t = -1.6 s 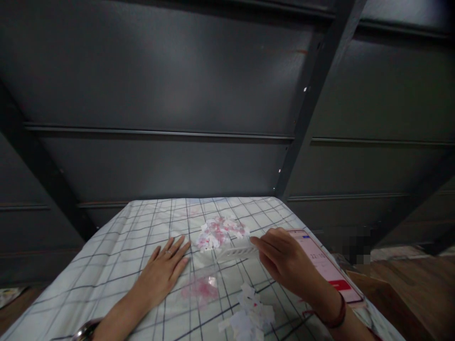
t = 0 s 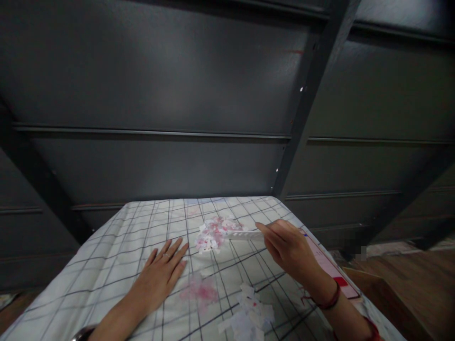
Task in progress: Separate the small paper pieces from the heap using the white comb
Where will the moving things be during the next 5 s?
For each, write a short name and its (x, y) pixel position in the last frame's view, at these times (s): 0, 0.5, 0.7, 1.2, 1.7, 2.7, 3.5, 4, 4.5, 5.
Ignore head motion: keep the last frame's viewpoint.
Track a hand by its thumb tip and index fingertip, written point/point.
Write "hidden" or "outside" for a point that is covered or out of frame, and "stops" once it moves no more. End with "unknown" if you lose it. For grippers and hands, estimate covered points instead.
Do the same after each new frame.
small pink paper piece: hidden hidden hidden (223, 246) (228, 253) (237, 263) stops

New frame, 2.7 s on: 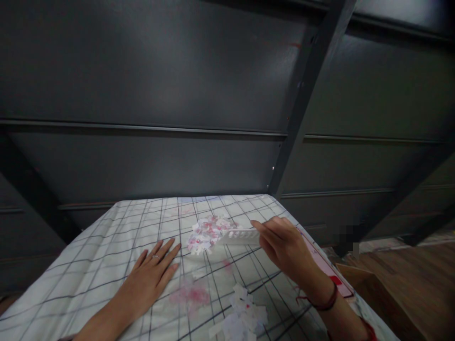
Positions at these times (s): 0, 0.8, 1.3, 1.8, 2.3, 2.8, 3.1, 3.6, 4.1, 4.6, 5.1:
white plastic comb: (240, 236) (240, 239) (238, 238) (238, 236) (235, 236) (243, 238) (236, 244) (252, 245) (248, 244) (237, 246) (243, 248)
small pink paper piece: (227, 265) (227, 265) (227, 265) (227, 265) (227, 265) (227, 265) (227, 265) (227, 265) (214, 263) (206, 268) (206, 267)
right hand: (261, 233)/(251, 227) (260, 235)/(249, 228) (258, 234)/(248, 229) (258, 233)/(248, 227) (255, 233)/(245, 228) (266, 232)/(255, 227) (266, 235)/(254, 230) (277, 234)/(264, 232) (272, 237)/(258, 232) (261, 239)/(249, 234) (268, 236)/(257, 236)

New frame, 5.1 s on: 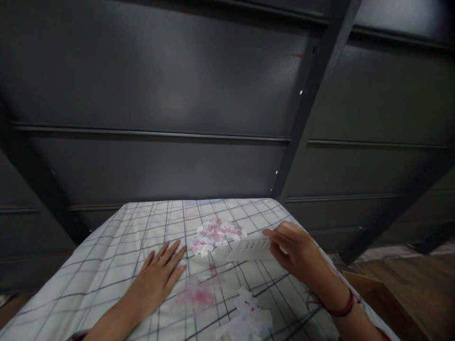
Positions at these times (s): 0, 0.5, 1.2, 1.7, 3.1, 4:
white plastic comb: (250, 250) (255, 250) (233, 253) (237, 262) (231, 264) (231, 245)
right hand: (274, 240)/(263, 238) (276, 238)/(265, 237) (258, 248)/(247, 246) (262, 253)/(250, 252) (259, 258)/(246, 255) (259, 245)/(249, 240)

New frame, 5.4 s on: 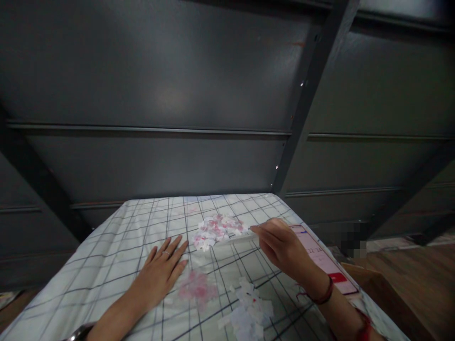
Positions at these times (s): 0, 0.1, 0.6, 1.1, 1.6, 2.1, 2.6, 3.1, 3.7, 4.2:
white plastic comb: (235, 239) (231, 239) (230, 241) (231, 246) (242, 252) (253, 256) (254, 248) (240, 233) (225, 242) (234, 235)
small white paper piece: hidden hidden (218, 250) (218, 256) (227, 274) (234, 288) hidden hidden hidden hidden
right hand: (261, 236)/(249, 232) (257, 237)/(244, 233) (256, 238)/(243, 232) (259, 240)/(245, 234) (268, 238)/(258, 240) (273, 238)/(266, 242) (276, 234)/(267, 235) (263, 233)/(252, 227) (252, 240)/(240, 235) (262, 235)/(251, 231)

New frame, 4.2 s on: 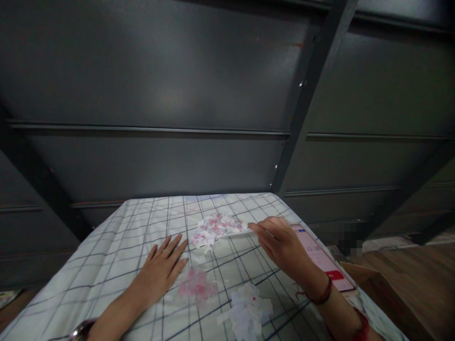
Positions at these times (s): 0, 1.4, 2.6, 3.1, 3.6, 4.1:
white plastic comb: (233, 233) (232, 246) (233, 245) (232, 246) (230, 248) (232, 242)
small white paper piece: (206, 251) (203, 258) (198, 260) stops
left hand: (185, 261)/(187, 243) (185, 261)/(188, 243) (185, 260)/(188, 242) (200, 271)/(211, 261) (198, 271)/(209, 262) (199, 271)/(209, 264)
right hand: (260, 233)/(249, 229) (255, 240)/(241, 232) (259, 238)/(246, 231) (255, 241)/(241, 234) (254, 242)/(241, 236) (256, 239)/(243, 233)

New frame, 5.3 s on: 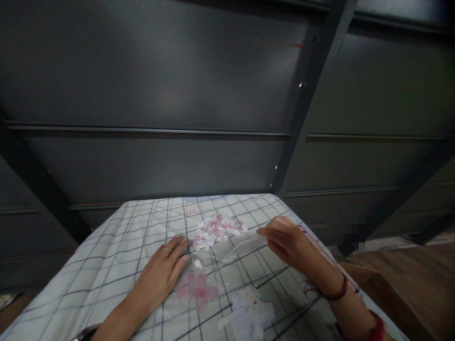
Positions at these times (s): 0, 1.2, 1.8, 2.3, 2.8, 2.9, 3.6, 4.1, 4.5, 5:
white plastic comb: (245, 248) (243, 254) (238, 258) (252, 227) (254, 229) (254, 231) (259, 254) (252, 233) (231, 236) (226, 239)
left hand: (187, 257)/(190, 243) (183, 259)/(182, 241) (182, 258)/(181, 241) (182, 258)/(183, 240) (189, 265)/(197, 243) (189, 265)/(198, 244) (189, 264)/(200, 244) (191, 263)/(201, 244) (190, 261)/(198, 243) (189, 258)/(195, 241)
right hand: (270, 235)/(257, 235) (268, 241)/(256, 239) (264, 244)/(251, 242) (271, 227)/(261, 220) (274, 224)/(264, 220) (274, 226)/(263, 223) (275, 234)/(264, 234) (273, 230)/(260, 227) (255, 235)/(242, 230) (248, 236)/(237, 233)

